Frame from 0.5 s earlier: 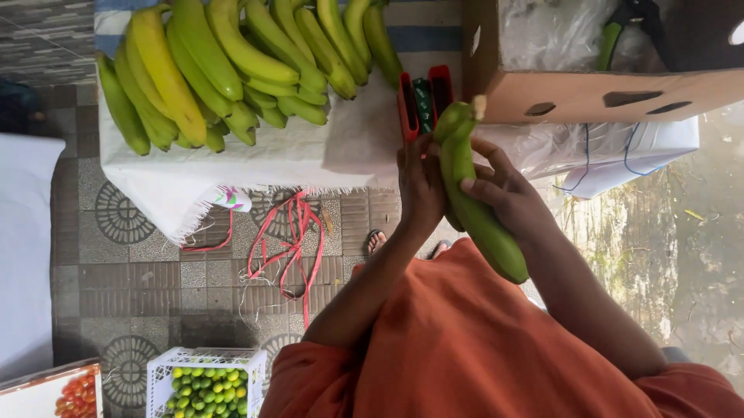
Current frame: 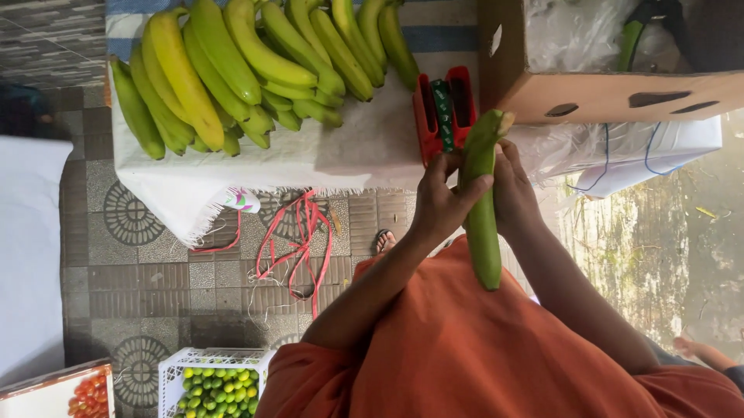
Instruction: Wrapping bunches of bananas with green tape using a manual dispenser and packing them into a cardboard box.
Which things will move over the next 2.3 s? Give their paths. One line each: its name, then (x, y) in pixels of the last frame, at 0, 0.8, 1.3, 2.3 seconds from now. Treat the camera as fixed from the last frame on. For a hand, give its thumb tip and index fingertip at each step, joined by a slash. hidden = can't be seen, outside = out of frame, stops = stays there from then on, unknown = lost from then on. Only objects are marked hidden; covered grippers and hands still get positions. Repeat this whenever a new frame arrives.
small bunch of green bananas: (480, 197) (471, 198) (500, 186) (504, 233)
left hand: (491, 179)/(465, 163) (476, 174)/(469, 170) (454, 177)/(452, 172) (453, 163)/(460, 169)
right hand: (500, 145)/(484, 144) (462, 193)/(472, 169) (486, 187)/(481, 166) (497, 248)/(469, 212)

